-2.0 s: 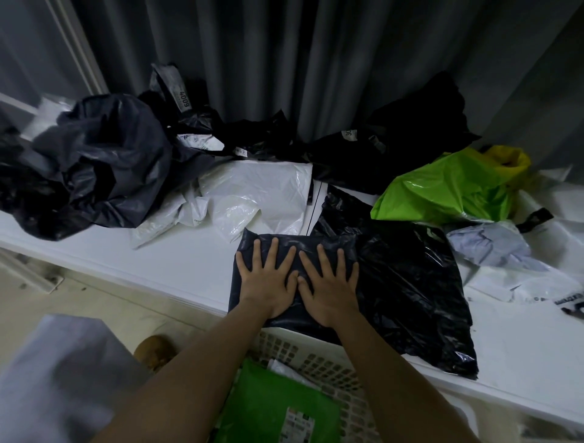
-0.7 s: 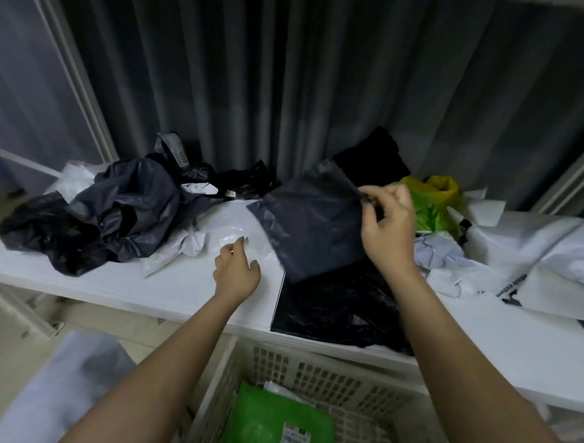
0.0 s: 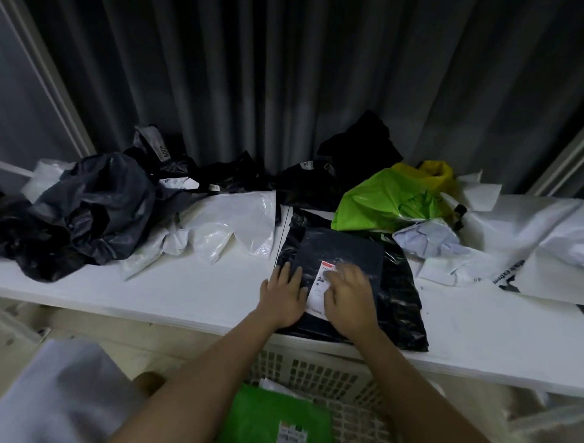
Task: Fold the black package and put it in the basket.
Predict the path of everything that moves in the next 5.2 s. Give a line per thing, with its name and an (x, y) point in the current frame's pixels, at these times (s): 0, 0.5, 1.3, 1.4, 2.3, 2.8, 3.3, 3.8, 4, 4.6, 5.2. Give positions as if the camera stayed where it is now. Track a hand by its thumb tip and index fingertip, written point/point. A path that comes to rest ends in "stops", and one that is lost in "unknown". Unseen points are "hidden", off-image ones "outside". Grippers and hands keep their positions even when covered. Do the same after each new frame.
dark gray mailer bag: (334, 274) (337, 265) (324, 285) (322, 282) (331, 273) (329, 256) stops
light lavender-gray mailer bag: (429, 239) (429, 239) (429, 239) (429, 239) (420, 239) (423, 236) (394, 214) (310, 285) (315, 284) (313, 279) (309, 301)
left hand: (306, 284)/(298, 263) (323, 273)/(324, 249) (296, 279)/(282, 255) (293, 273)/(281, 260) (350, 255)/(347, 235) (377, 254)/(382, 244) (384, 213)/(367, 198) (302, 285)/(285, 276) (307, 286)/(288, 264) (276, 280)/(289, 268) (295, 282)/(297, 259)
right hand: (329, 288)/(326, 282) (324, 274)/(328, 255) (348, 275)/(373, 247) (358, 269)/(374, 239) (430, 256)/(442, 233) (460, 236)/(459, 236) (431, 225)/(431, 225) (338, 318)/(337, 324) (355, 276)/(346, 260) (356, 261)/(355, 253) (324, 275)/(319, 269)

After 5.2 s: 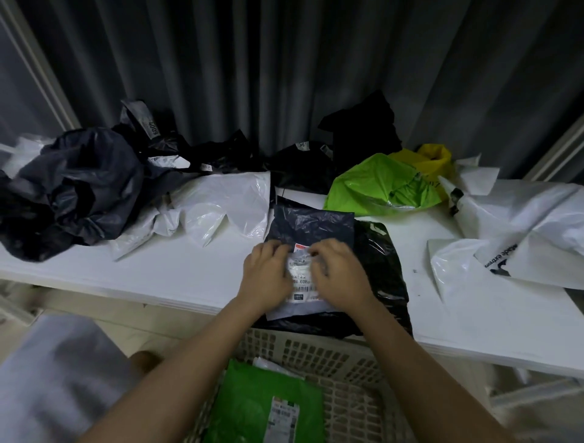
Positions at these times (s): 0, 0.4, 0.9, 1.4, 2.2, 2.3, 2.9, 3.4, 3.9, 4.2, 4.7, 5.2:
light lavender-gray mailer bag: (301, 283) (301, 279) (298, 281) (301, 279) (316, 262) (316, 262) (303, 281) stops
small white mailer bag: (458, 266) (458, 266) (458, 266) (458, 266) (458, 257) (457, 252) (478, 240) (343, 244) (296, 248) (298, 233) (302, 260) (300, 262)
left hand: (287, 265)/(289, 242) (298, 274)/(294, 248) (294, 279)/(288, 252) (298, 275)/(287, 249) (299, 245)/(267, 218) (313, 246)/(285, 214) (392, 242)/(384, 223) (330, 203)/(331, 208) (278, 215)/(280, 225) (253, 214)/(260, 223) (275, 249)/(278, 251) (299, 249)/(292, 241)
right hand: (316, 258)/(312, 252) (295, 279)/(298, 260) (299, 279)/(301, 255) (308, 277)/(307, 259) (413, 265)/(406, 255) (430, 272)/(433, 257) (460, 276)/(470, 253) (358, 282)/(353, 257) (308, 241)/(310, 232) (327, 225)/(330, 225) (347, 297)/(337, 288) (305, 251)/(305, 236)

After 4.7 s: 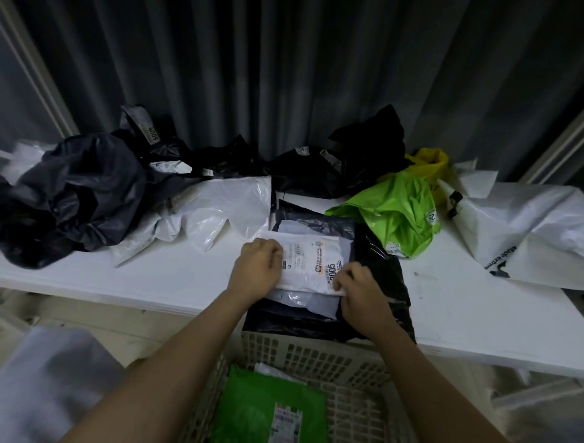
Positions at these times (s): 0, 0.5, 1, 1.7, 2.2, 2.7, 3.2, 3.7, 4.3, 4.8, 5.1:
small white mailer bag: (306, 263) (304, 262) (300, 267) (302, 266) (301, 271) (309, 246) (291, 250) (287, 249) (264, 272) (264, 272) hidden
white bubble mailer: (225, 208) (225, 208) (225, 208) (225, 208) (225, 208) (225, 208) (228, 204) (230, 206) (275, 183) (311, 240) (311, 250)
left hand: (279, 253)/(281, 255) (302, 253)/(295, 245) (298, 263)/(296, 240) (296, 266)/(294, 242) (294, 256)/(285, 241) (284, 248)/(270, 243) (247, 231)/(243, 206) (222, 207)/(231, 192) (248, 167)/(258, 160) (285, 218)/(280, 238) (268, 248)/(261, 255)
right hand: (351, 300)/(341, 291) (309, 254)/(308, 240) (303, 267)/(305, 244) (303, 271)/(307, 247) (309, 263)/(318, 237) (326, 247)/(351, 225) (302, 240)/(307, 221) (282, 248)/(283, 230) (307, 176)/(315, 162) (343, 214)/(343, 222) (350, 227)/(350, 235)

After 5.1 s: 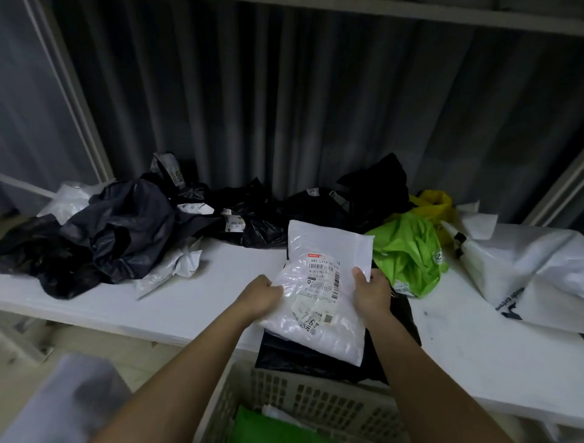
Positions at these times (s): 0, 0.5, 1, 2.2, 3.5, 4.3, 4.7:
white bubble mailer: (320, 289) (316, 299) (311, 301) (309, 305) (308, 306) (308, 306) (313, 306)
left hand: (280, 286)/(274, 293) (320, 279)/(314, 258) (313, 288)/(312, 264) (312, 293)/(305, 267) (309, 295)/(304, 275) (283, 286)/(272, 266) (300, 288)/(285, 264)
right hand: (357, 268)/(356, 275) (343, 275)/(353, 274) (316, 284)/(312, 265) (314, 294)/(316, 273) (312, 294)/(313, 277) (339, 295)/(346, 269) (338, 288)/(346, 267)

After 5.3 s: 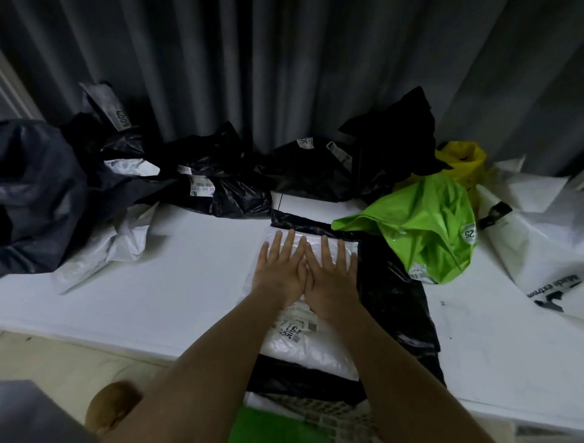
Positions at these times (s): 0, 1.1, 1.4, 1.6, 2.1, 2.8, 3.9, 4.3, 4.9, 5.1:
lime green mailer bag: (422, 226) (422, 226) (422, 226) (422, 226) (420, 219) (438, 192) (403, 241) (408, 213) (331, 327) (326, 324)
left hand: (303, 260)/(301, 233) (298, 310)/(298, 277) (295, 316)/(296, 277) (305, 310)/(294, 274) (345, 260)/(327, 231) (413, 198)/(351, 159) (241, 252)/(236, 300) (372, 311)/(298, 227) (307, 226)/(290, 243) (298, 244)/(288, 254)
right hand: (303, 266)/(307, 239) (290, 331)/(299, 287) (292, 331)/(297, 287) (298, 322)/(297, 286) (427, 260)/(461, 229) outside/(583, 151) outside outside (448, 378)/(441, 337) (437, 369)/(436, 373)

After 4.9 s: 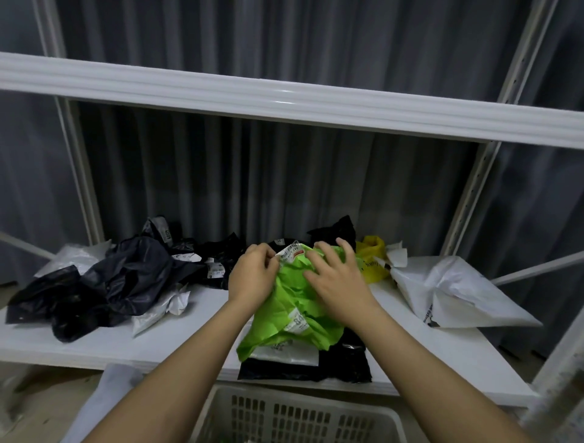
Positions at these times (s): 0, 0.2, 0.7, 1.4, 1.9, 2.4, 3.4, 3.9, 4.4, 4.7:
lime green mailer bag: (292, 306) (290, 307) (300, 311) (301, 315) (299, 315) (312, 301) (310, 255) (310, 258) (302, 329) (302, 336)
left hand: (277, 253)/(273, 259) (275, 258)/(273, 262) (265, 275)/(262, 272) (251, 245)/(248, 260) (289, 232)/(287, 240) (271, 261)/(261, 262) (241, 258)/(256, 243) (244, 258)/(255, 245) (255, 318)/(259, 311) (267, 296)/(257, 288)
right hand: (323, 298)/(316, 282) (326, 305)/(321, 299) (324, 266)/(332, 271) (350, 279)/(355, 284) (298, 249)/(299, 250) (335, 234)/(335, 239) (371, 256)/(373, 260) (375, 267)/(371, 259) (365, 344)/(355, 333) (346, 301)/(339, 294)

